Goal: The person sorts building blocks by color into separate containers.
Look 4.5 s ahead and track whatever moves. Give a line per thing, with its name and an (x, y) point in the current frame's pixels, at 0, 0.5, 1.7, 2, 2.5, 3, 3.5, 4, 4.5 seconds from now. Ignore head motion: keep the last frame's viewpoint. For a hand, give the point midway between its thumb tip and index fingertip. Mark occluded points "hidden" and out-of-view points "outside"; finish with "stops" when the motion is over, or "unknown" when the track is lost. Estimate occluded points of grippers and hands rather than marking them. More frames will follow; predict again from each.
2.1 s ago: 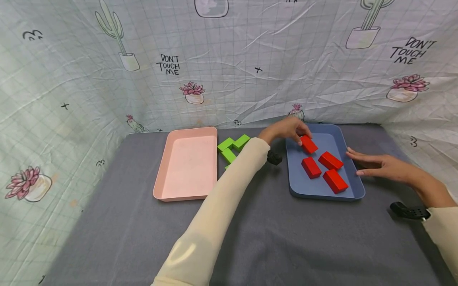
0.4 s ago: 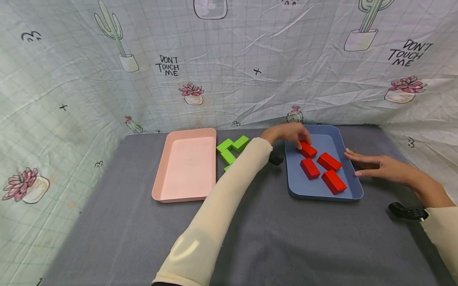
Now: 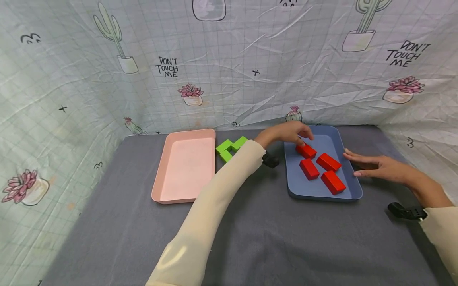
left hand: (308, 143) (296, 145) (273, 157) (265, 165) (254, 173) (232, 170) (203, 168) (183, 171) (170, 172)
right hand: (348, 164) (349, 164) (349, 165) (349, 165) (348, 165) (348, 166) (329, 165) (305, 169) (290, 169)

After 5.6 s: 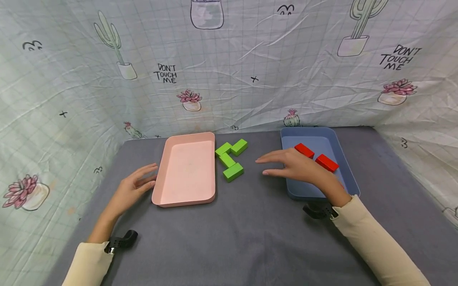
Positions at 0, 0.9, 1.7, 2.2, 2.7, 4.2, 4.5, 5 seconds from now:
right hand: (260, 170) (240, 171) (235, 176) (233, 177) (235, 176) stops

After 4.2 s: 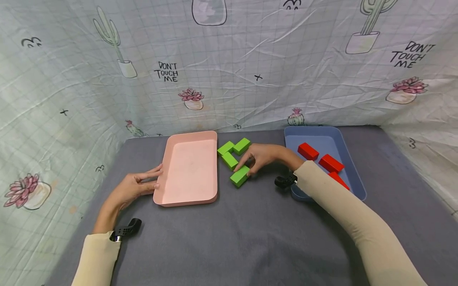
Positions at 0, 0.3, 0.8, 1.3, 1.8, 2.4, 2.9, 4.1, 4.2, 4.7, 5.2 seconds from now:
green block: (240, 176) (240, 175) (241, 175) (239, 176) (236, 177) (233, 178) (230, 178) (216, 176) (216, 177) (214, 177) (212, 176)
right hand: (240, 174) (239, 174) (240, 175) (239, 176) (237, 177) (233, 178) (230, 177) (217, 176) (216, 176) (213, 177) (212, 176)

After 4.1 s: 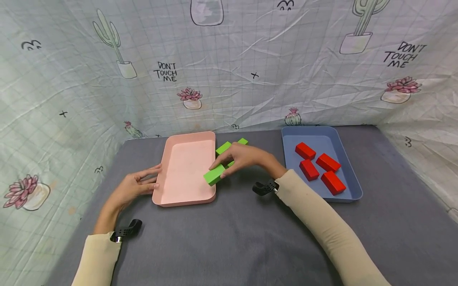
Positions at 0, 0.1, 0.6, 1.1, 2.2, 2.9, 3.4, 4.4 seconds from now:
green block: (214, 175) (214, 175) (211, 176) (210, 175) (202, 176) (191, 175) (188, 179) (188, 182)
right hand: (215, 174) (214, 174) (211, 175) (210, 174) (202, 175) (192, 173) (188, 176) (188, 180)

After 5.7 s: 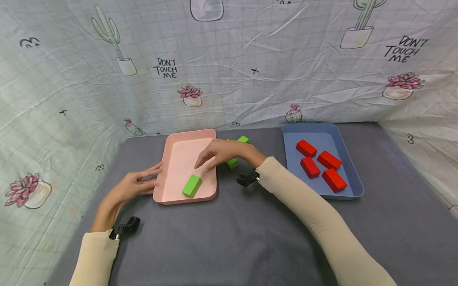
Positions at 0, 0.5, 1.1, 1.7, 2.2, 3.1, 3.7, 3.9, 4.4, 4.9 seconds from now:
right hand: (199, 170) (223, 162) (241, 152) (247, 139) (241, 138) (242, 142) (242, 140) (243, 140) (243, 142) (242, 144)

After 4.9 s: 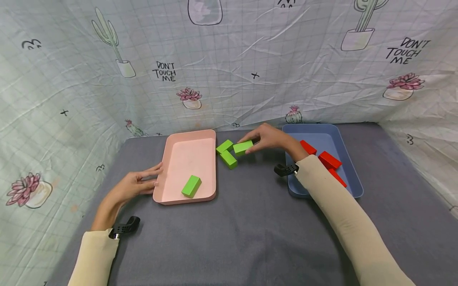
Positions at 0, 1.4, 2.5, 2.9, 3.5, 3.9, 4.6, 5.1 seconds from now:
green block: (243, 148) (235, 156) (228, 160) (225, 160) (221, 161) (218, 163) (213, 165) (210, 166)
right hand: (241, 149) (234, 157) (226, 161) (223, 162) (219, 162) (216, 164) (211, 166) (207, 167)

